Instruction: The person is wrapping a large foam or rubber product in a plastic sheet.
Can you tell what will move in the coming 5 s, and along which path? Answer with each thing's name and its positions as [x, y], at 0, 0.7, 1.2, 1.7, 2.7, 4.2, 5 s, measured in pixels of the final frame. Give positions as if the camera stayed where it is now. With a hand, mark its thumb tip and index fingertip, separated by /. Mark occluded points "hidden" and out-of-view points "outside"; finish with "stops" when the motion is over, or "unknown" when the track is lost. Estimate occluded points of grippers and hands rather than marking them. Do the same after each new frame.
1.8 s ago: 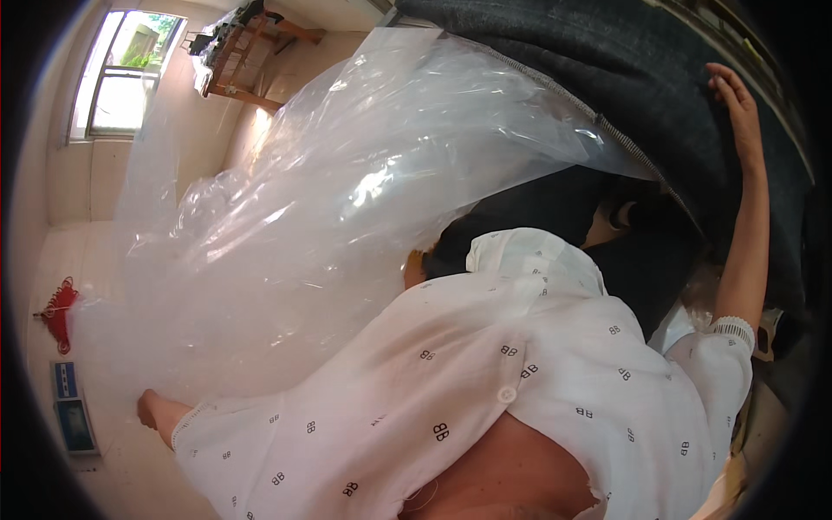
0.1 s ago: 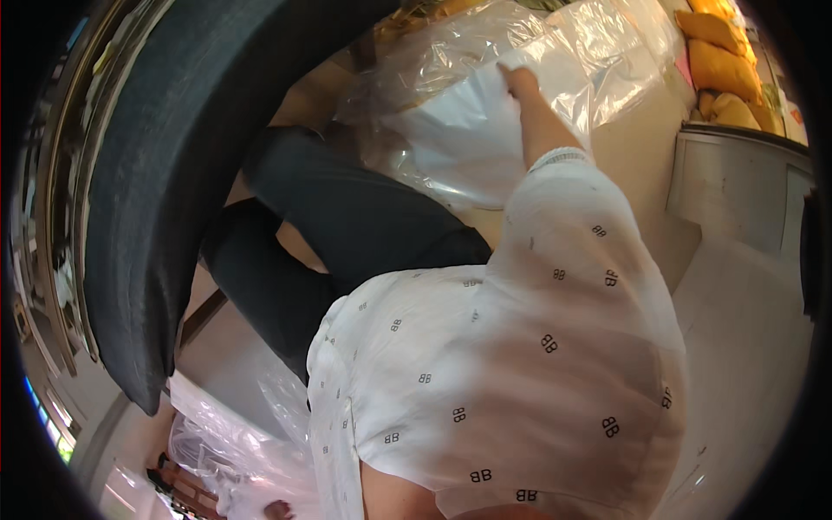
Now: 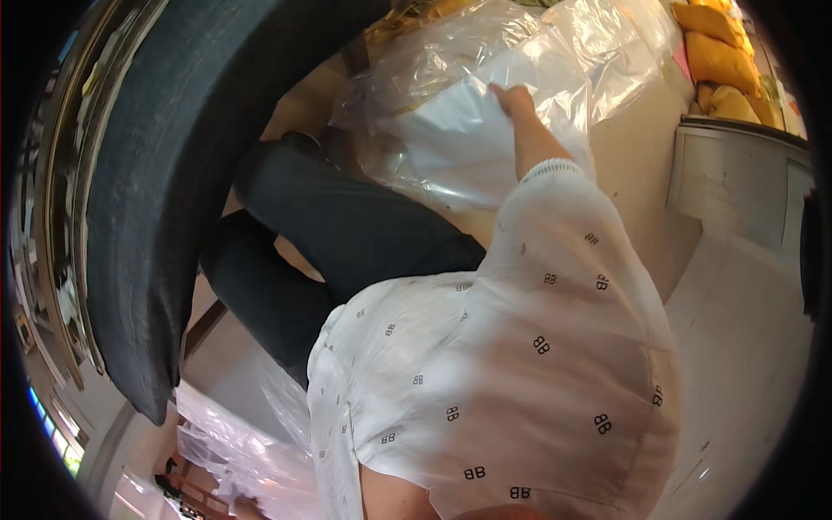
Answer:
clear plastic sheet: [449, 117] [491, 112] outside [153, 228] [146, 265] [195, 205] [148, 386]
clear plastic sheet: hidden hidden hidden hidden hidden [243, 418] [254, 493]
left hand: [198, 465]/[191, 462] [341, 115]/[333, 52] [208, 162]/[206, 134] [81, 405]/[65, 402] [138, 389]/[121, 380] [197, 386]/[204, 390] [247, 467]/[250, 468]
right hand: [504, 83]/[515, 91] [531, 76]/[524, 72] unknown

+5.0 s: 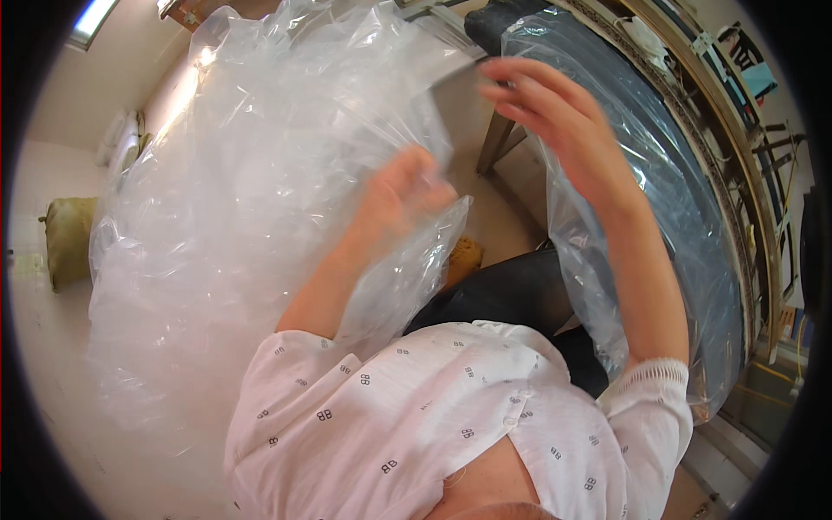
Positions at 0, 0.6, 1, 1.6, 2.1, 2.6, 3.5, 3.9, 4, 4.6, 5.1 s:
clear plastic sheet: [637, 208] [637, 208] [637, 208] [637, 208] [637, 208] [649, 299] [604, 201] [657, 208] stops
clear plastic sheet: [351, 143] [446, 202] [586, 288] [680, 452] [658, 457] [644, 394] [632, 382] [691, 414] [692, 426] [669, 327] [634, 305]
left hand: [442, 188]/[430, 186] [428, 179]/[450, 145] [604, 400]/[633, 414] [747, 349]/[749, 349] [734, 392]/[732, 385] [597, 77]/[621, 94] [536, 22]/[535, 7] [728, 330]/[741, 343] [693, 412]/[704, 403] [683, 151]/[678, 97] [585, 175]/[581, 160]
right hand: [529, 90]/[501, 78] [575, 265]/[564, 266] [663, 185]/[618, 164] [628, 508]/[634, 499] [696, 467]/[720, 470] [717, 358]/[717, 360] [721, 347]/[721, 345] [763, 345]/[751, 367] [774, 347]/[764, 374] [735, 340]/[729, 363] [720, 347]/[714, 367]

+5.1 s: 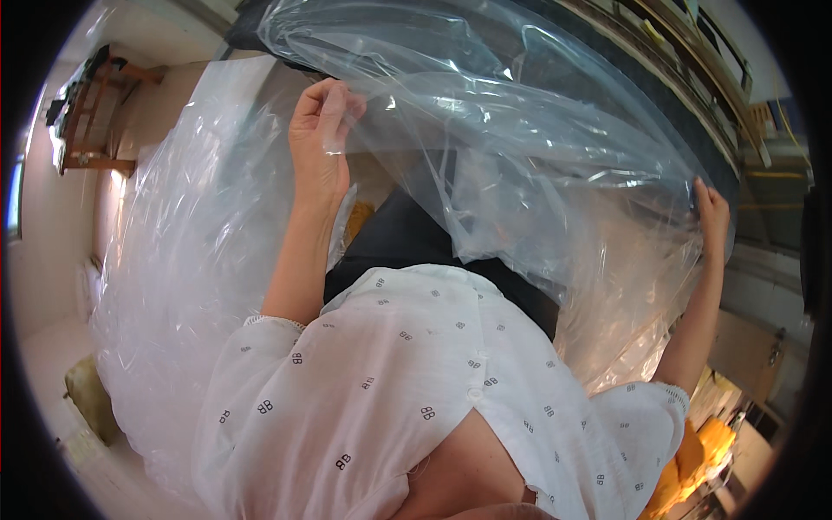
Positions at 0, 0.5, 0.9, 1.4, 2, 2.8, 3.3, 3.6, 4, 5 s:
clear plastic sheet: [507, 78] [507, 78] [507, 78] [507, 78] [529, 63] [510, 48] [509, 42] [517, 51] [585, 108] [581, 173]
clear plastic sheet: [533, 182] [446, 149] [460, 132] [457, 134] [464, 153] [452, 138] [450, 133] [456, 143] [544, 185] [541, 212]
left hand: [348, 96]/[346, 83] outside outside outside outside outside outside outside outside [177, 41]/[177, 40]
right hand: [699, 180]/[705, 206] [676, 208]/[679, 215] [660, 234]/[661, 234] [666, 251]/[668, 248] [676, 287]/[668, 297] [673, 280]/[682, 278] [671, 300]/[673, 294] [660, 312]/[663, 316] [700, 281]/[697, 285] [714, 209]/[713, 210]

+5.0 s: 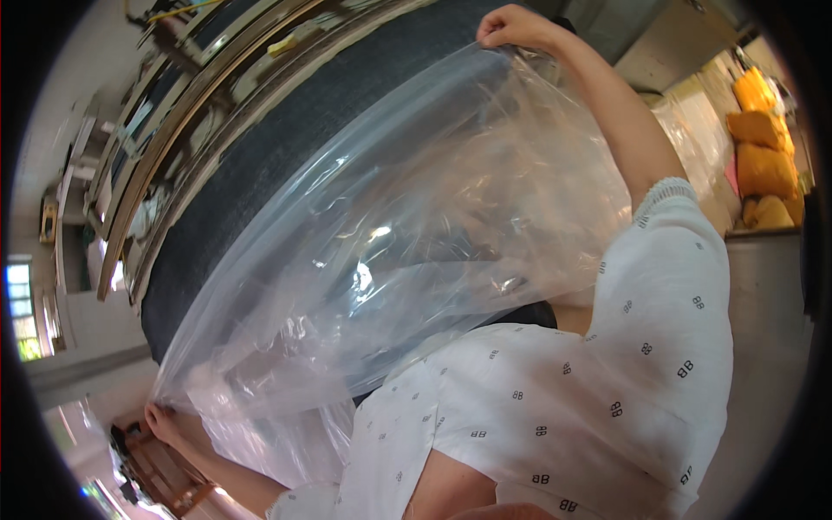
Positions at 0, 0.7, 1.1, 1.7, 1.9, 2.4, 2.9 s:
clear plastic sheet: [370, 214] [348, 176] [347, 182] [338, 180] [346, 171] [355, 178] [396, 213]
clear plastic sheet: [403, 253] [363, 220] [359, 213] [353, 205] [361, 201] [379, 203] [458, 239]
left hand: [147, 400]/[147, 398] [134, 309]/[137, 312] [131, 292]/[134, 294] [126, 328]/[128, 321] [130, 309]/[134, 309] [125, 250]/[113, 239] [171, 268]/[172, 259]
right hand: [492, 41]/[493, 42] outside outside outside outside [467, 14]/[481, 23] [507, 127]/[508, 128]

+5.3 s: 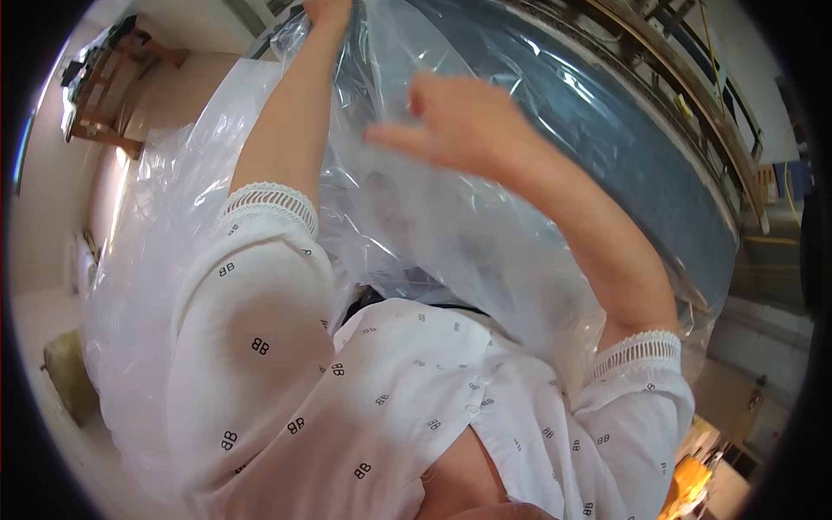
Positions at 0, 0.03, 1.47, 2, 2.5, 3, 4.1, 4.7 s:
clear plastic sheet: [572, 130] [573, 139] [600, 154] [589, 124] [586, 114] [589, 150] [617, 178] [609, 214]
clear plastic sheet: [435, 221] [433, 225] [593, 300] [555, 254] [537, 254] [556, 228] [570, 219] [548, 230]
left hand: outside outside outside outside outside outside [269, 3]/[267, 2] [185, 92]/[189, 86]
right hand: [426, 124]/[456, 104] [420, 164]/[444, 139] [707, 419]/[705, 412] [650, 378]/[656, 379] [638, 348]/[641, 349] unknown

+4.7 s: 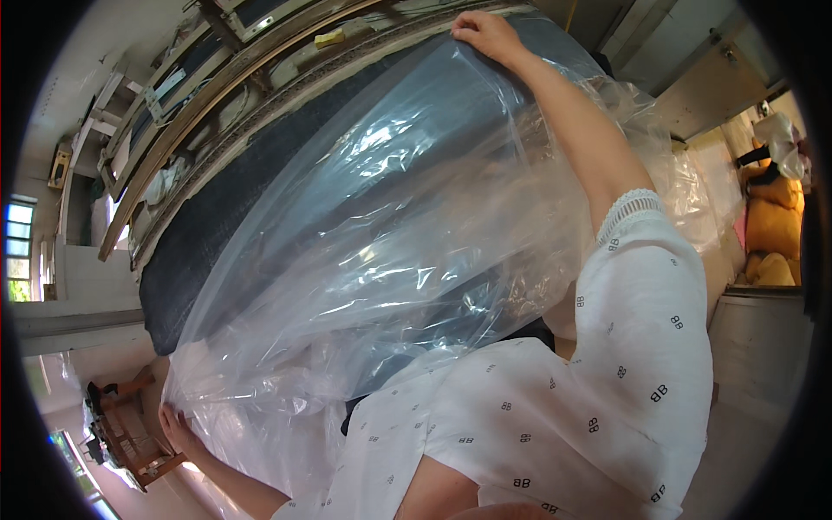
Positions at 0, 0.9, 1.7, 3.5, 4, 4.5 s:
clear plastic sheet: [403, 182] [362, 171] [355, 172] [511, 257] [478, 207] [363, 221]
clear plastic sheet: [377, 260] [370, 212] [372, 207] [533, 263] [502, 232] [383, 254]
left hand: [161, 410]/[160, 404] [133, 259]/[134, 258] [125, 273]/[130, 272] [149, 288]/[146, 290] [156, 300]/[156, 300] [154, 302]/[162, 304]
right hand: [458, 30]/[462, 26] [489, 5]/[498, 5] outside [654, 236]/[654, 234] [633, 12]/[638, 7] [548, 33]/[549, 24]

